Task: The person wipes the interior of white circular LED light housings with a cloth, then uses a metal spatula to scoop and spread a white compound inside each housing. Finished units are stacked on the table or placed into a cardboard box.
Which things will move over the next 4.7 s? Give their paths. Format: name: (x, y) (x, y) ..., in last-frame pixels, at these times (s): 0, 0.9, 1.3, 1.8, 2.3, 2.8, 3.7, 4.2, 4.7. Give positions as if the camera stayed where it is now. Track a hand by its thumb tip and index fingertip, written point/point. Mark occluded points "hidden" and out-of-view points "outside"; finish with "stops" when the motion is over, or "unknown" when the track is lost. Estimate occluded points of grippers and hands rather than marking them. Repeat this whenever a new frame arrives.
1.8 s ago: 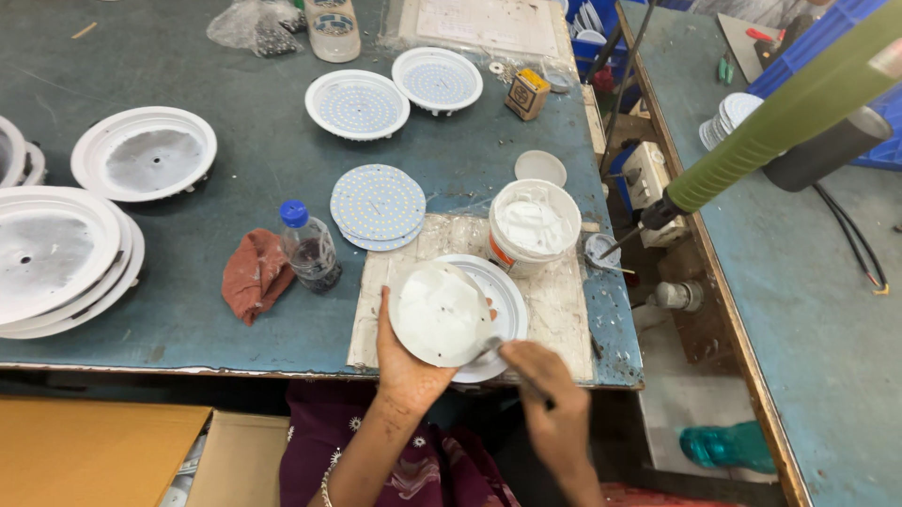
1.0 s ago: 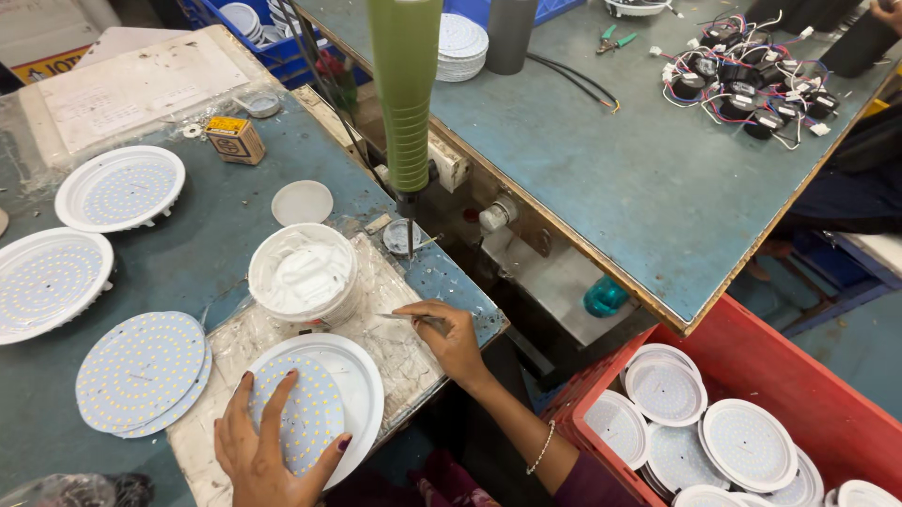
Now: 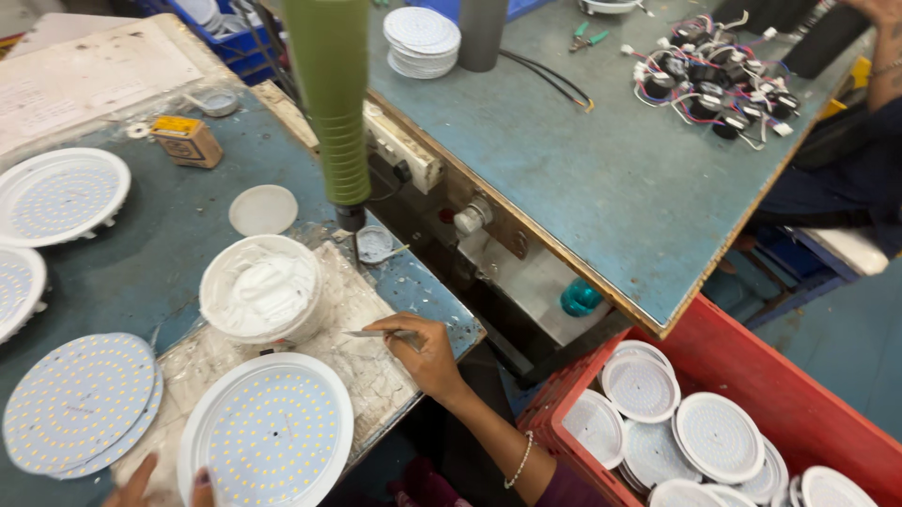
round LED board: (275, 434) (272, 433) (259, 441) (257, 445) (252, 443) (162, 417) (226, 476) (257, 483) (254, 484)
white circular light housing: (268, 434) (264, 443) (251, 452) (249, 457) (245, 454) (150, 431) (222, 490) (253, 496) (250, 497)
metal spatula: (383, 334) (378, 336) (376, 341) (376, 340) (379, 338) (393, 329) (376, 345) (319, 361) (311, 372)
left hand: (193, 464)/(125, 444) (224, 468)/(200, 453) (196, 482)/(179, 459) (193, 492)/(172, 460) (183, 494)/(168, 461) (98, 494)/(76, 467) outside/(140, 505) outside/(161, 496) outside/(161, 498)
right hand: (387, 341)/(367, 328) (382, 341)/(368, 330) (378, 347)/(367, 332) (380, 349)/(370, 333) (381, 345)/(372, 327) (397, 336)/(387, 322) (380, 350)/(371, 336) (322, 362)/(308, 324) (312, 378)/(296, 338)

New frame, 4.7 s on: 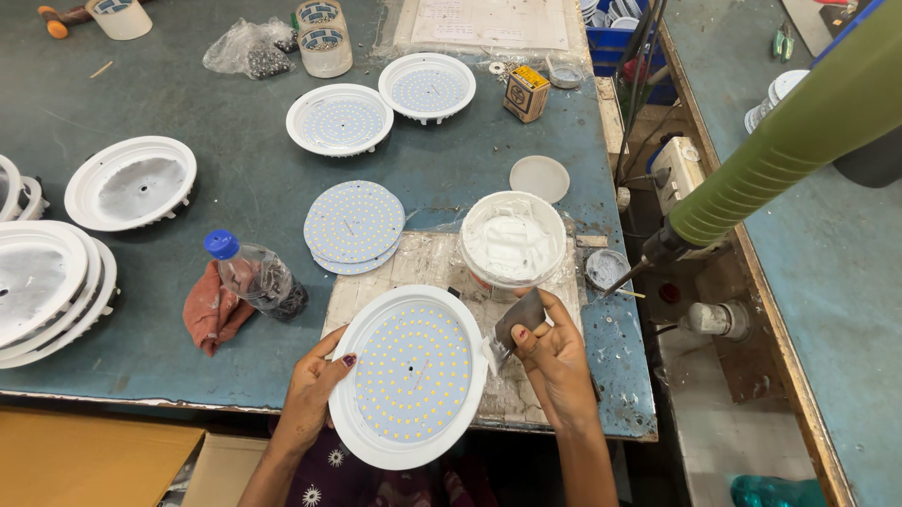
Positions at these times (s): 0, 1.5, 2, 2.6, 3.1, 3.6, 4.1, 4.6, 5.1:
round LED board: (410, 369) (409, 367) (416, 370) (409, 362) (388, 365) (382, 364) (381, 355) (352, 365) (315, 408)
white circular light housing: (407, 376) (405, 374) (413, 377) (407, 368) (378, 370) (373, 368) (374, 357) (343, 370) (308, 408)
metal spatula: (514, 325) (515, 342) (533, 335) (536, 360) (507, 337) (483, 353) (461, 382) (493, 362) (436, 245)
left hand: (351, 357)/(359, 326) (349, 357)/(358, 327) (354, 360)/(360, 329) (348, 357)/(354, 326) (338, 357)/(359, 328) (335, 357)/(358, 327) (332, 354)/(354, 325) (307, 368)/(337, 336) (269, 415)/(293, 380)
right hand: (516, 331)/(519, 291) (516, 346)/(527, 312) (535, 330)/(540, 285) (543, 352)/(549, 307) (511, 330)/(517, 293) (490, 342)/(500, 308) (483, 365)/(502, 334) (527, 367)/(532, 340) (493, 241)/(511, 220)

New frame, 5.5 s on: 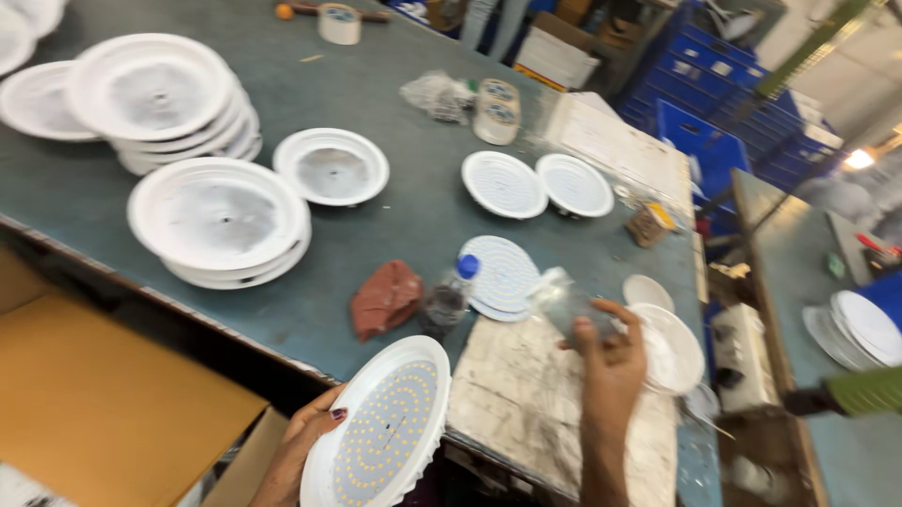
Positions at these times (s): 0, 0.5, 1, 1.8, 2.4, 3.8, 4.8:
round LED board: (388, 425) (266, 441) (241, 420) (291, 389) (344, 378) (326, 418) (326, 402)
white circular light housing: (378, 425) (259, 444) (232, 424) (283, 393) (341, 384) (319, 423) (321, 408)
metal spatula: (564, 306) (348, 188) (341, 188) stops
reddish cloth: (386, 299) (386, 299) (386, 299) (380, 324) (401, 343) (432, 401) (437, 467)
left hand: (339, 415)/(364, 390) (227, 439)/(259, 403) (196, 432)/(224, 395) (245, 409)/(265, 378) (283, 390)/(281, 364) (293, 422)/(315, 394) (270, 425)/(273, 402)
right hand: (579, 314)/(594, 297) (362, 193)/(361, 184) (350, 200)/(362, 184) (401, 324)/(400, 288) (406, 359)/(406, 338) (471, 380)/(452, 362) (445, 450)/(444, 425)

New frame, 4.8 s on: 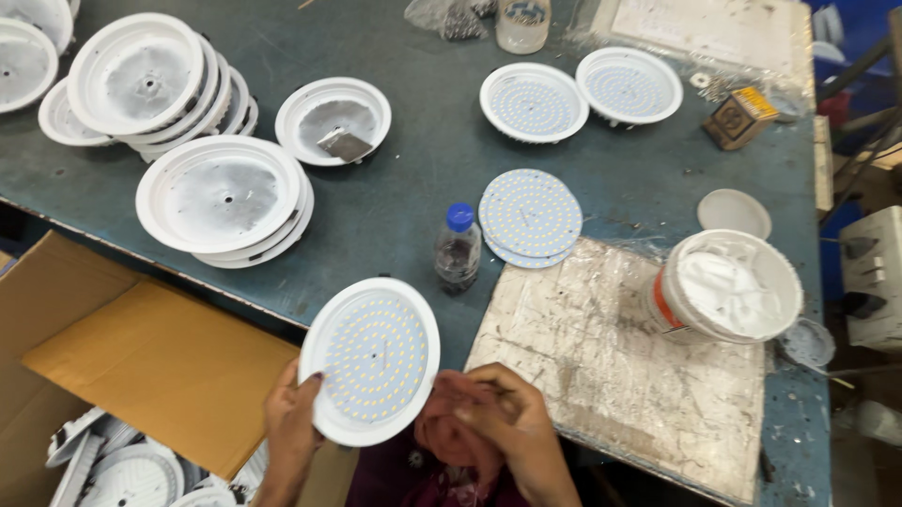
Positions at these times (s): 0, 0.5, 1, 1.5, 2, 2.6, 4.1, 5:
round LED board: (374, 356) (578, 337) (651, 83) (648, 75) (631, 68) stops
white circular light housing: (369, 362) (567, 338) (645, 85) (644, 76) (630, 69) stops
metal spatula: (344, 145) (344, 145) (344, 145) (344, 145) (344, 145) (344, 145) (561, 302) (594, 253)
reddish cloth: (459, 424) (525, 387) (580, 355) (581, 355) (618, 361) hidden (386, 256) (386, 256)
white circular light housing: (73, 475) (73, 475) (73, 475) (73, 475) (73, 475) (73, 475) (73, 475) (61, 493)
left hand: (319, 380)/(322, 358) (498, 348)/(506, 329) (621, 95)/(589, 85) (648, 82)/(602, 78) (630, 370)/(581, 283) (416, 249)/(398, 233) (347, 437)/(339, 409) (18, 504)/outside
right hand: (468, 406)/(468, 381) (596, 366)/(600, 345) (601, 360)/(601, 346) (598, 353)/(600, 341) (636, 356)/(626, 324) (522, 326)/(500, 331) (536, 344)/(515, 314) (537, 254)/(491, 276)

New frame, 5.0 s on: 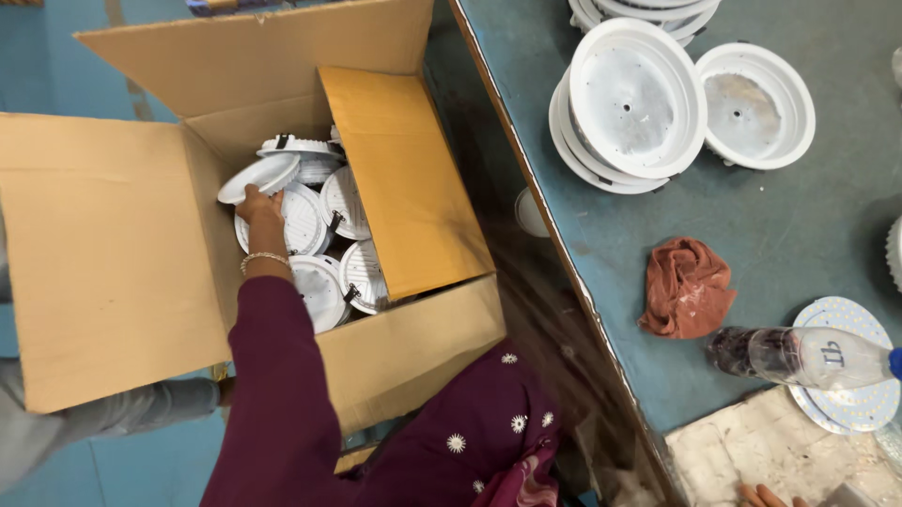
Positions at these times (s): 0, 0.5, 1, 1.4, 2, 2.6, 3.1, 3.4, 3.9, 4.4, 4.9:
metal spatula: (850, 497) outside outside outside outside outside outside (676, 499) (685, 504) outside outside
white circular light housing: (259, 179) (322, 224) outside outside outside outside outside outside outside (709, 484) (719, 506)
left hand: (244, 169)/(239, 178) (253, 216)/(265, 216) (710, 488)/(719, 491) (757, 495)/(730, 495) (763, 495)/(742, 490) (766, 487)/(774, 478) (744, 462)/(754, 444) (721, 448)/(721, 429) unknown
right hand: (806, 446)/(737, 412) (799, 475)/(752, 435) outside outside outside outside outside outside outside outside outside

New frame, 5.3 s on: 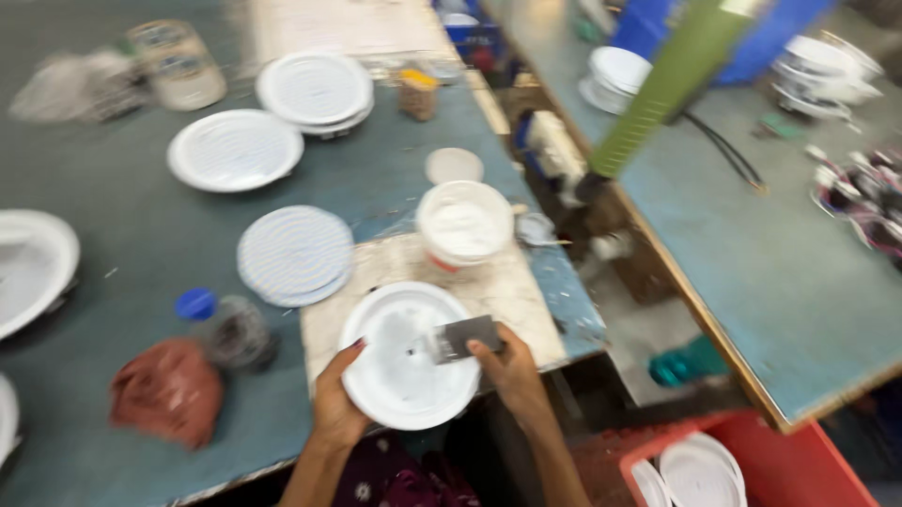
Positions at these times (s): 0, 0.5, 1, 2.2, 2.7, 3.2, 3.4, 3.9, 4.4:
metal spatula: (464, 339) (472, 343) (381, 376) (459, 222) (464, 229) (484, 197) (475, 205) (471, 212) (498, 190)
left hand: (355, 349)/(376, 337) (358, 342)/(371, 312) (348, 337)/(366, 316) (344, 339)/(370, 309) (348, 332)/(376, 307) (348, 336)/(377, 312) (352, 337)/(379, 314) (351, 333)/(378, 309) (350, 329)/(376, 304)
right hand: (472, 348)/(470, 338) (482, 359)/(483, 340) (413, 412)/(384, 388) (490, 236)/(477, 222) (477, 229)/(467, 223) (490, 196)/(478, 188) (486, 205)/(477, 193) (475, 215)/(463, 206) (502, 193)/(499, 179)

